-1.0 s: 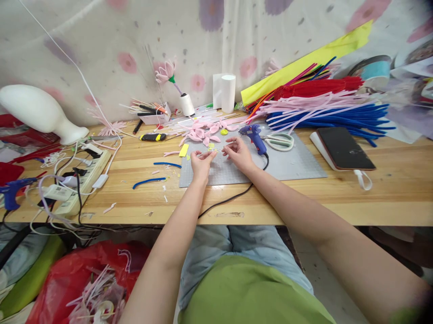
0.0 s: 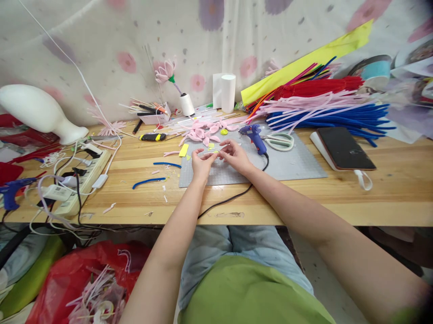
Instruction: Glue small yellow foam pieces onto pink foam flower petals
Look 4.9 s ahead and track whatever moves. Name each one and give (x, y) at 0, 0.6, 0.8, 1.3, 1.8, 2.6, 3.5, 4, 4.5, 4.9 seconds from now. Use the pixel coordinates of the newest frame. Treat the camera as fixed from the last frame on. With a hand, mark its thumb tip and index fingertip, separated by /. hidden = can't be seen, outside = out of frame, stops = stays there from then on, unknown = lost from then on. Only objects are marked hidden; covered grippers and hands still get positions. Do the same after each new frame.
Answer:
white-handled scissors: (277, 140) (277, 140) (277, 140) (277, 140) (277, 140) (277, 140) (277, 140) (277, 140) (291, 126) (307, 109)
small yellow foam piece: (218, 153) (216, 153) (217, 152) (217, 153) (216, 153) (216, 154) (216, 155) (206, 154) stops
left hand: (218, 153)/(203, 150) (216, 152)/(202, 149) (215, 151)/(200, 148) (216, 152)/(201, 149) (215, 152)/(200, 150) (216, 153)/(201, 148) (216, 153)/(201, 149) (206, 150)/(192, 151) (205, 149)/(190, 146) (204, 150)/(188, 146)
right hand: (218, 152)/(220, 147) (219, 152)/(221, 147) (219, 152)/(221, 147) (217, 155)/(218, 148) (217, 157)/(217, 148) (217, 157)/(217, 149) (217, 158)/(217, 150) (284, 137)/(284, 135) unknown

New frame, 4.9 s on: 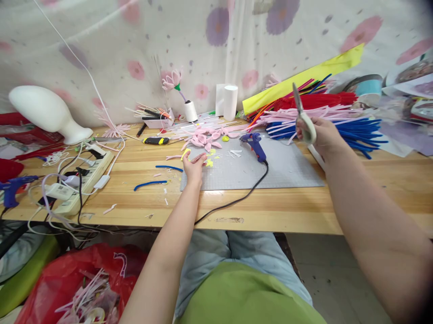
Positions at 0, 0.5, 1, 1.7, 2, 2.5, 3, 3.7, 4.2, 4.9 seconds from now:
white-handled scissors: (304, 121) (256, 147) (227, 163) (228, 167) (228, 165) (292, 116) (282, 127) (272, 139) (269, 140) (304, 92)
long pink pipe cleaner: hidden hidden (269, 149) (269, 151) (270, 151) (314, 111) (318, 112) (322, 114) (320, 120) (295, 116)
right hand: (296, 125)/(298, 127) (249, 152)/(255, 149) (226, 168)/(233, 163) (224, 169)/(232, 167) (225, 167)/(234, 166) (283, 115)/(282, 125) unknown

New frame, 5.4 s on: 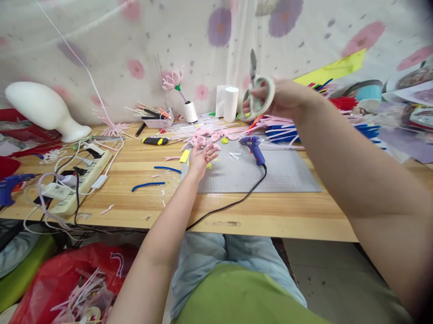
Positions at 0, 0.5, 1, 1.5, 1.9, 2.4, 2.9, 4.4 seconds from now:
white-handled scissors: (256, 92) (219, 150) (221, 152) (222, 157) (223, 156) (222, 157) (232, 165) (232, 169)
left hand: (208, 150)/(202, 142) (203, 156)/(200, 145) (205, 156)/(200, 150) (215, 162)/(214, 156) (216, 162)/(214, 153) (209, 160)/(207, 156) (205, 159)/(195, 152) (207, 162)/(192, 152)
right hand: (252, 90)/(252, 93) (209, 161)/(220, 144) (210, 161)/(220, 147) (213, 159)/(221, 151) (212, 158)/(220, 151) (216, 164)/(223, 150) (232, 169)/(236, 160) (234, 168)/(237, 163)

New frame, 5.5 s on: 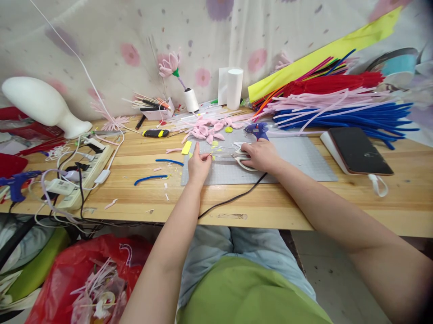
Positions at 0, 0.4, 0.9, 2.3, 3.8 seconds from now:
white-handled scissors: (238, 160) (238, 160) (240, 160) (237, 160) (297, 143)
right hand: (240, 160)/(243, 153) (240, 160)/(242, 153) (240, 160)/(243, 153) (239, 160)/(243, 153) (253, 139)/(259, 136)

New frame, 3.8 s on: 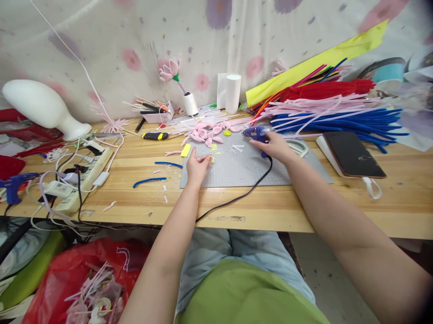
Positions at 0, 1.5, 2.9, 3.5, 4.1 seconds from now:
blue hot glue gun: (258, 136) (237, 151) (261, 135) (262, 139) (262, 139)
right hand: (252, 142)/(257, 139) (229, 158)/(239, 164) (251, 142)/(260, 144) (229, 145)/(228, 145) (213, 153)/(216, 158)

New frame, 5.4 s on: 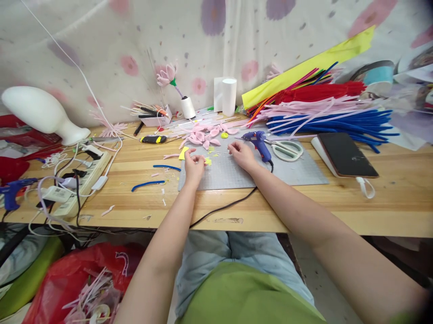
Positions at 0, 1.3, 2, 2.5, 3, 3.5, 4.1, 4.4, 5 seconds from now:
small yellow foam piece: (206, 161) (211, 150) (215, 155) (215, 156) (216, 156) (216, 156) stops
left hand: (204, 155)/(197, 150) (213, 146)/(209, 140) (214, 152)/(209, 145) (215, 156)/(204, 147) (215, 156)/(203, 145) (217, 156)/(202, 147) (216, 157)/(201, 146) (215, 156)/(202, 145) (212, 155)/(200, 146)
right hand: (229, 146)/(229, 151) (228, 146)/(227, 148) (219, 156)/(220, 157) (217, 158)/(219, 159) (218, 157)/(218, 159) (217, 158)/(218, 160) (217, 158)/(218, 160) (218, 158)/(218, 159) (220, 155)/(221, 154)

